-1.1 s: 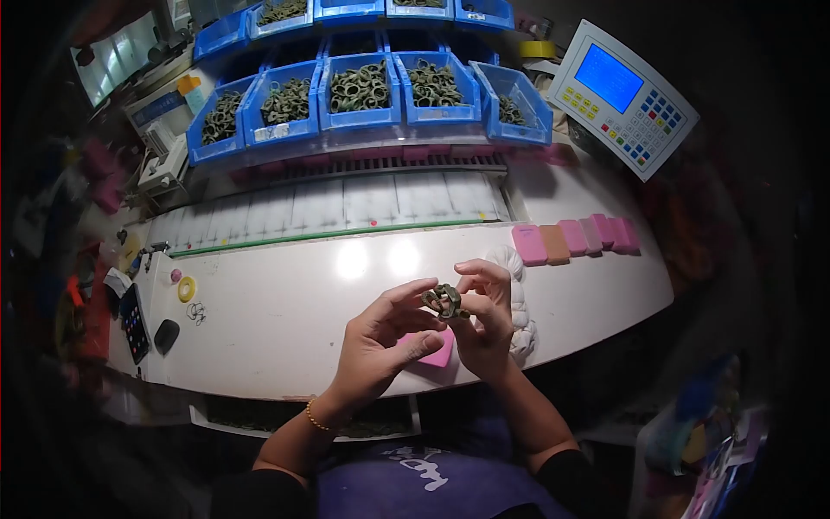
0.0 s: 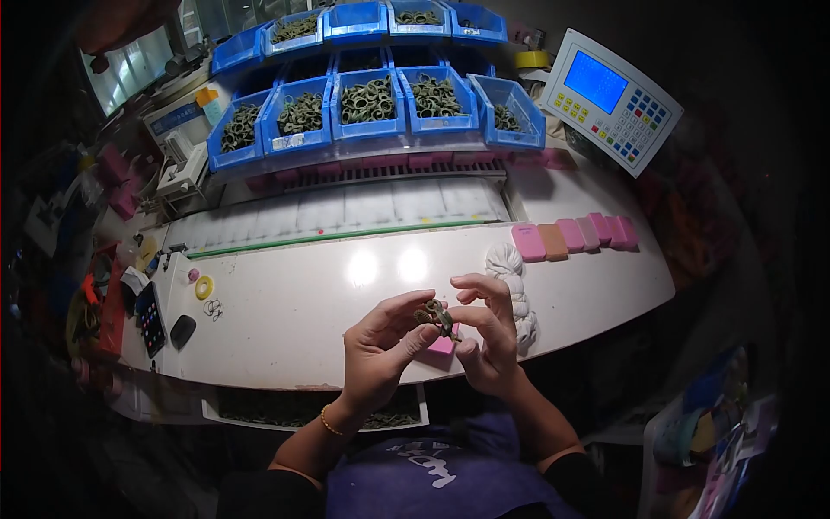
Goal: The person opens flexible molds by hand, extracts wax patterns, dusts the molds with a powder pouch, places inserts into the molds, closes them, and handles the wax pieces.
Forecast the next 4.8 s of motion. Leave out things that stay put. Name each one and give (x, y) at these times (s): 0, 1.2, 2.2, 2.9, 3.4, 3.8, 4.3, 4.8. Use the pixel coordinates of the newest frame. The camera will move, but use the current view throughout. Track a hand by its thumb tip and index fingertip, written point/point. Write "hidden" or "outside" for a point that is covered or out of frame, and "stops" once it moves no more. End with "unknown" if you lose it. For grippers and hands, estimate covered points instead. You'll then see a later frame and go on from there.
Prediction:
left hand: (434, 332)/(428, 293) (430, 334)/(417, 294) (429, 335)/(413, 298) (427, 338)/(417, 302) (420, 332)/(418, 307) (413, 326)/(421, 308) (408, 325)/(420, 310) (406, 323)/(421, 311)
right hand: (443, 341)/(443, 313) (440, 333)/(447, 318) (435, 337)/(442, 328) (450, 329)/(435, 331) (449, 330)/(436, 328) (440, 332)/(441, 326) stops

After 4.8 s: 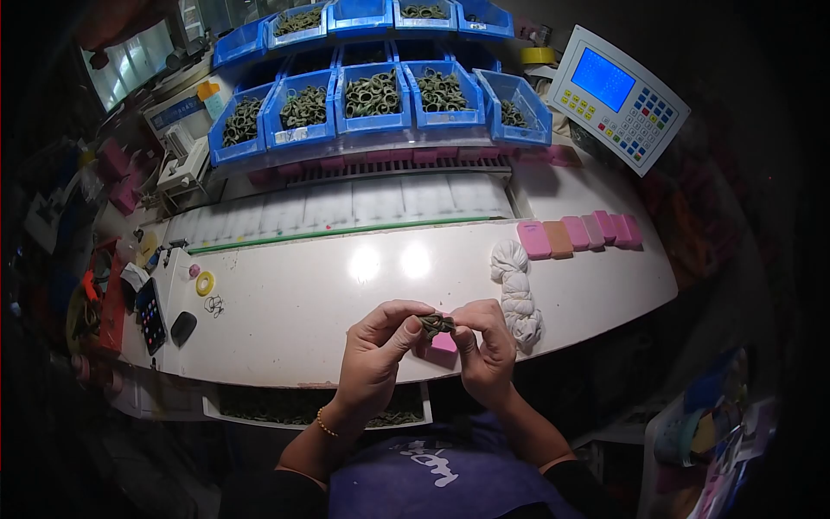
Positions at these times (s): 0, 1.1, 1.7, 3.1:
cluster of dark green wax rings: (436, 324) (422, 325) (415, 330) (404, 355)
left hand: (413, 322)/(428, 310) (427, 338)/(440, 314) (412, 334)/(422, 319) (401, 363)/(409, 333)
right hand: (448, 330)/(451, 321) (438, 336)/(447, 320) (435, 342)/(440, 331) (422, 362)/(421, 339)

